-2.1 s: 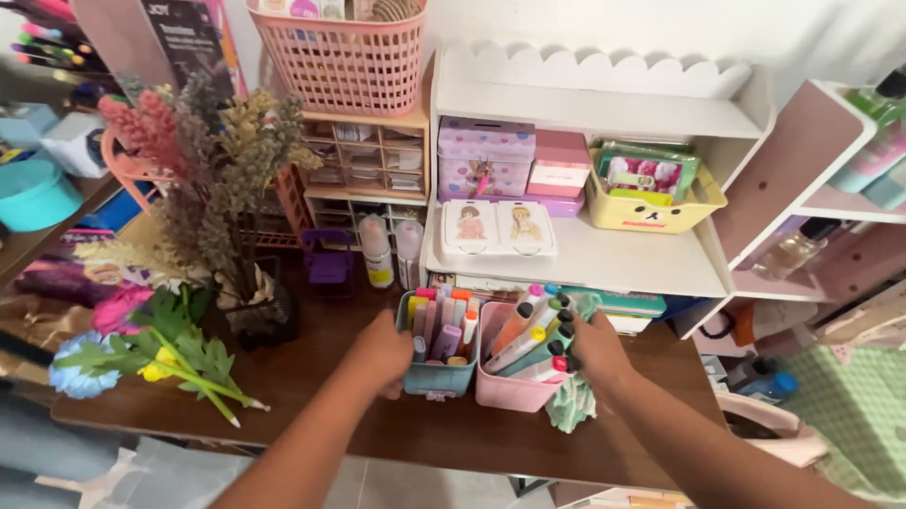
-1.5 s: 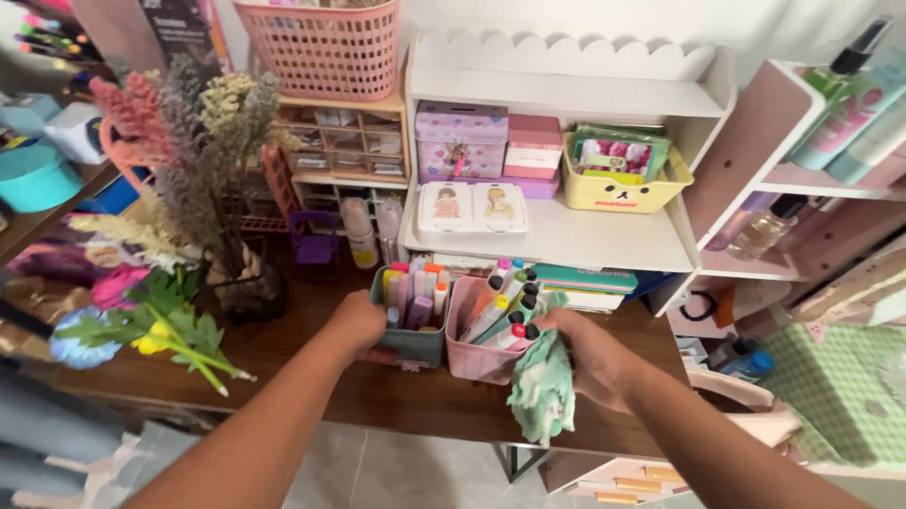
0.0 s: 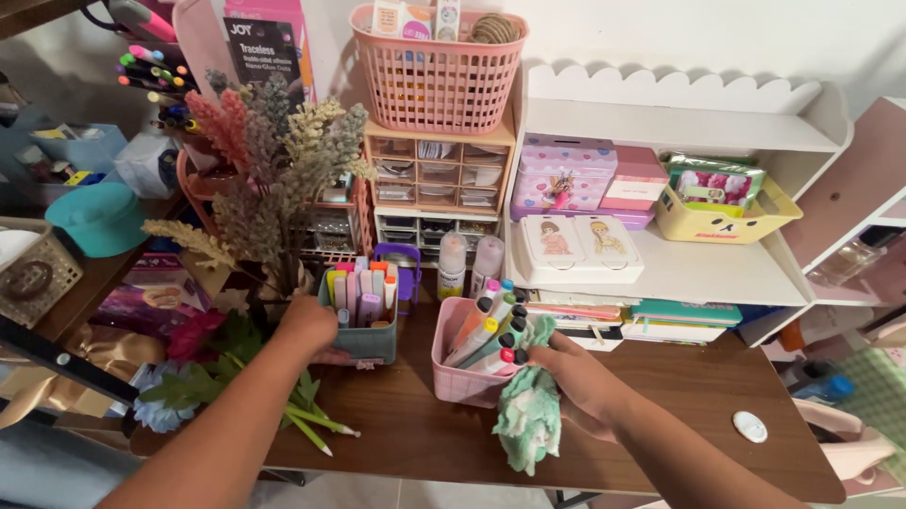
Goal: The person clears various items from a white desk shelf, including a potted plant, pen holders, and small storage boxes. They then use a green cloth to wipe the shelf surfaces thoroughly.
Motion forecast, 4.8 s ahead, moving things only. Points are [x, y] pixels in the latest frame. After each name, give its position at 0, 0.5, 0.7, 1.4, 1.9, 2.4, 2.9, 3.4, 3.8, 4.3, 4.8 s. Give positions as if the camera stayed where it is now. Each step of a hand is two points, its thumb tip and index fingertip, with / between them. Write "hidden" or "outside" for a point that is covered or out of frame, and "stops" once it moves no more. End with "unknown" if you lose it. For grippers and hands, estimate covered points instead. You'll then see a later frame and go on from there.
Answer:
green and white cloth: [529, 403] [479, 382] [466, 370] [647, 297] [654, 290] [696, 324] [613, 412] [476, 453] [343, 436] [334, 425] [463, 391]
pink pen holder with markers: [477, 351] [437, 325] [426, 317] [433, 309] stops
white box with girl illustrations: [580, 247] [580, 247] [580, 247] [580, 247] [589, 243] [613, 259] [516, 339] [377, 382] [276, 373] [273, 368] [285, 368]
left hand: [334, 311]/[338, 317] [326, 296]/[311, 306] [325, 292]/[320, 312] [575, 247]/[553, 215] [577, 250]/[536, 232] [577, 272]/[561, 251] [477, 374]/[461, 350] [310, 411]/[304, 384] [216, 381]/[216, 363] [272, 370]/[238, 350] [283, 312]/[266, 290]
right hand: [528, 356]/[511, 338] [480, 331]/[472, 320] [467, 324]/[464, 312] [683, 260]/[653, 263] [674, 240]/[626, 250] [712, 267]/[654, 274] [631, 358]/[581, 365] [498, 405]/[458, 407] [351, 383]/[321, 401] [336, 378]/[306, 401] [477, 339]/[445, 346]

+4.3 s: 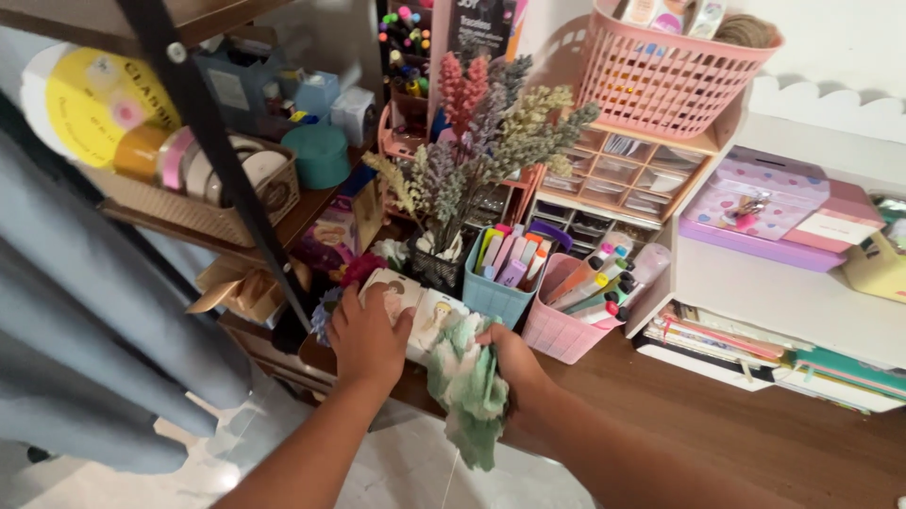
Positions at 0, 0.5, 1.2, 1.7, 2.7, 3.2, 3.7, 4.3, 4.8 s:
green and white cloth: [469, 382] [615, 388] [901, 385] outside outside outside [668, 475] [613, 420] [611, 462]
yellow bear basket: [881, 266] [881, 266] [881, 266] outside outside [807, 388] [577, 422] [530, 367] [540, 365]
left hand: [410, 315]/[385, 289] [458, 266]/[446, 242] [827, 235]/[818, 210] [883, 259]/[856, 280] outside [802, 385]/[787, 394] [539, 398]/[532, 409] [498, 336]/[489, 356] [498, 330]/[464, 322]
right hand: [479, 339]/[445, 352] [645, 342]/[601, 340] outside/[886, 328] outside outside outside [682, 420]/[659, 420] [609, 353]/[576, 372] [607, 396]/[597, 359]

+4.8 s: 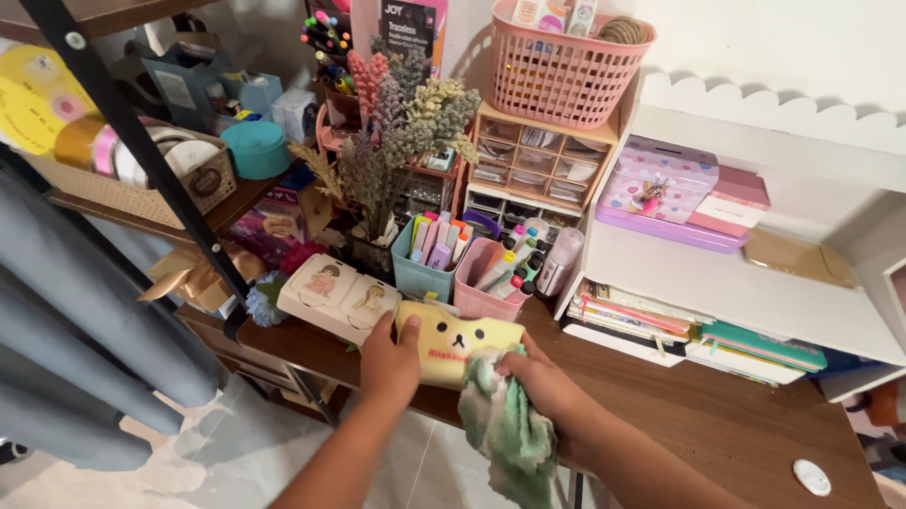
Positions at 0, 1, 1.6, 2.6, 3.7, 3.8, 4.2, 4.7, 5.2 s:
green and white cloth: [508, 427] [737, 406] [840, 322] [837, 354] [689, 337] [670, 337] [588, 339] [616, 361] [696, 343]
flat gold packet: [800, 257] [800, 257] [800, 257] [799, 266] [586, 244] [541, 244] [375, 250] [347, 292] [343, 291]
left hand: [416, 314]/[390, 310] [681, 301]/[641, 261] [763, 280]/[731, 256] [755, 250]/[734, 261] [545, 241]/[549, 244] [496, 244]/[500, 245] [324, 257]/[327, 262] [312, 283]/[300, 293] [301, 265]/[246, 272]
right hand: [499, 364]/[504, 336] [745, 341]/[706, 356] [877, 270]/[843, 271] [847, 290]/[819, 308] [726, 278]/[694, 285] [704, 275]/[677, 285] [615, 275]/[593, 284] [648, 299]/[628, 306] [739, 287]/[714, 294]

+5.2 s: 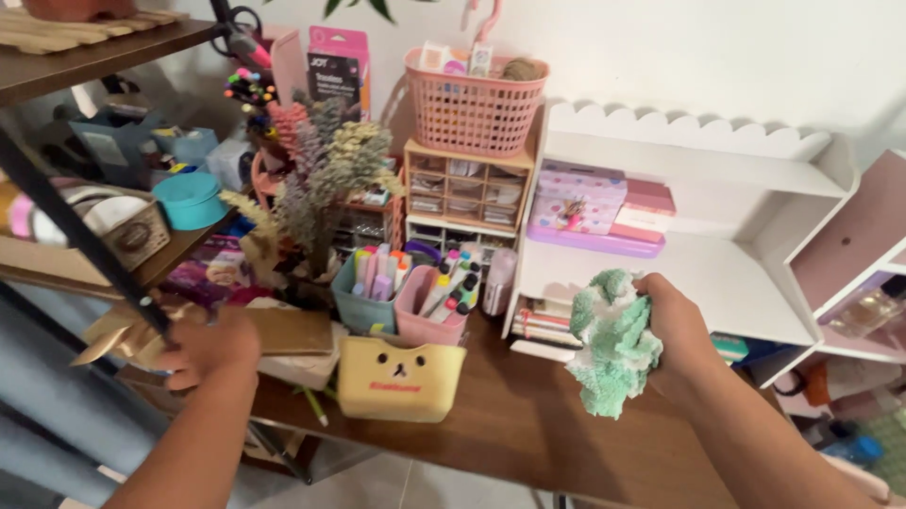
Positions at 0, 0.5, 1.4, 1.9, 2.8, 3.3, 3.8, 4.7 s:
green and white cloth: [612, 339] [684, 296] [672, 261] [677, 266] [719, 323] [627, 335] [415, 350] [183, 167]
lilac heart-patterned money tin: [578, 199] [578, 199] [571, 197] [578, 204] [572, 221] [393, 257] outside outside
small pink box: [644, 209] [644, 209] [641, 204] [652, 209] [680, 251] [556, 258] [317, 264] outside
left hand: [231, 309]/[174, 322] [475, 200]/[462, 174] [573, 214]/[561, 224] [572, 179]/[531, 225] [569, 205]/[551, 224] [367, 252]/[364, 271] outside outside
right hand: [639, 283]/[622, 292] [706, 244]/[686, 252] [661, 204]/[640, 236] [673, 207]/[646, 238] [723, 256]/[692, 266] [600, 244]/[576, 286] [371, 248]/[353, 297] [78, 39]/[89, 95]

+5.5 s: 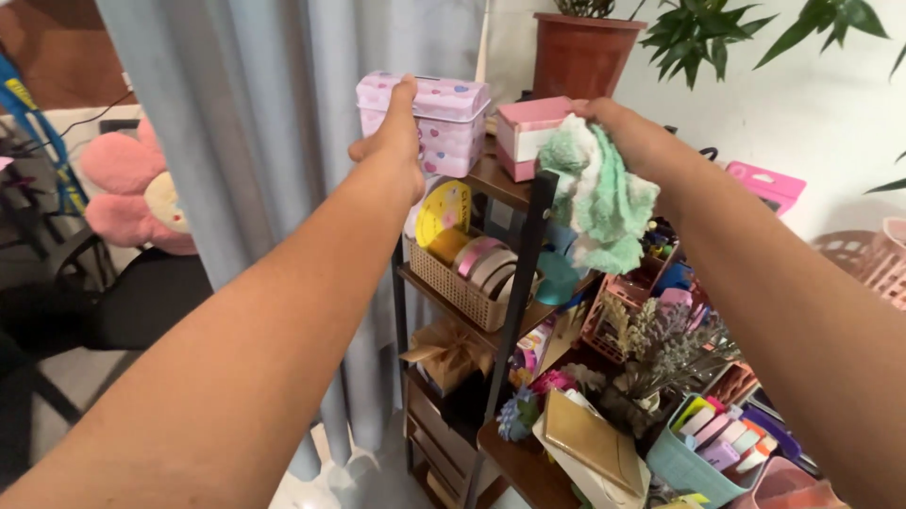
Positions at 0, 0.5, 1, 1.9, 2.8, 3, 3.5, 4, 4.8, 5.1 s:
green and white cloth: [597, 191] [595, 201] [624, 208] outside outside outside outside outside outside outside
lilac heart-patterned money tin: [426, 123] [447, 123] [453, 121] hidden hidden hidden hidden hidden hidden hidden
purple pencil case: outside outside outside outside outside outside outside outside outside [805, 420]
left hand: [409, 78]/[377, 143] [449, 75]/[407, 142] [440, 91]/[380, 154] outside outside outside outside/[893, 498] outside outside [733, 381]/[705, 375]
right hand: [582, 112]/[557, 143] [583, 115]/[565, 151] [626, 117]/[596, 156] outside outside outside outside outside outside outside

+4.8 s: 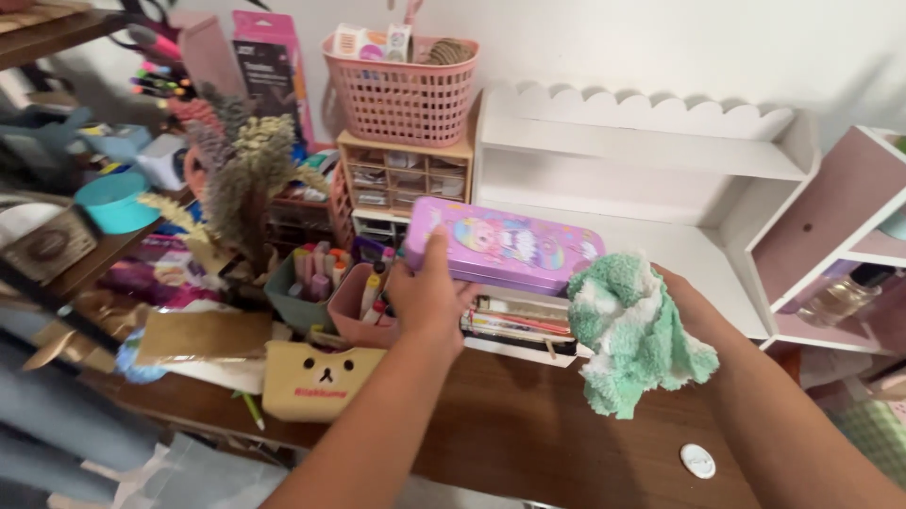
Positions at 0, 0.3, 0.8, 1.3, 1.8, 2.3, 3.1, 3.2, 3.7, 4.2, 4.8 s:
green and white cloth: [634, 331] [608, 334] [542, 322] [531, 340] [524, 337] [518, 331] [528, 284] [548, 285] [690, 248] [675, 205] [528, 176]
purple pencil case: [504, 247] [307, 221] [136, 297] [186, 321] [213, 321] [200, 312] stops
left hand: [437, 229]/[434, 236] [208, 219]/[222, 225] [50, 279]/[57, 299] [125, 302]/[114, 320] [167, 306]/[126, 332] [147, 306]/[87, 304] [547, 235]/[536, 237] [574, 222]/[558, 234] [583, 153]/[582, 149] [467, 143]/[464, 111] [469, 143]/[472, 110]
right hand: [630, 262]/[600, 275] [600, 269]/[571, 278] [556, 268]/[522, 273] [550, 279]/[509, 290] [552, 291]/[521, 290] [544, 307]/[515, 296] [594, 192]/[582, 193] [638, 206]/[639, 199] [778, 184]/[724, 175] [657, 136]/[677, 139] [487, 135]/[498, 130]

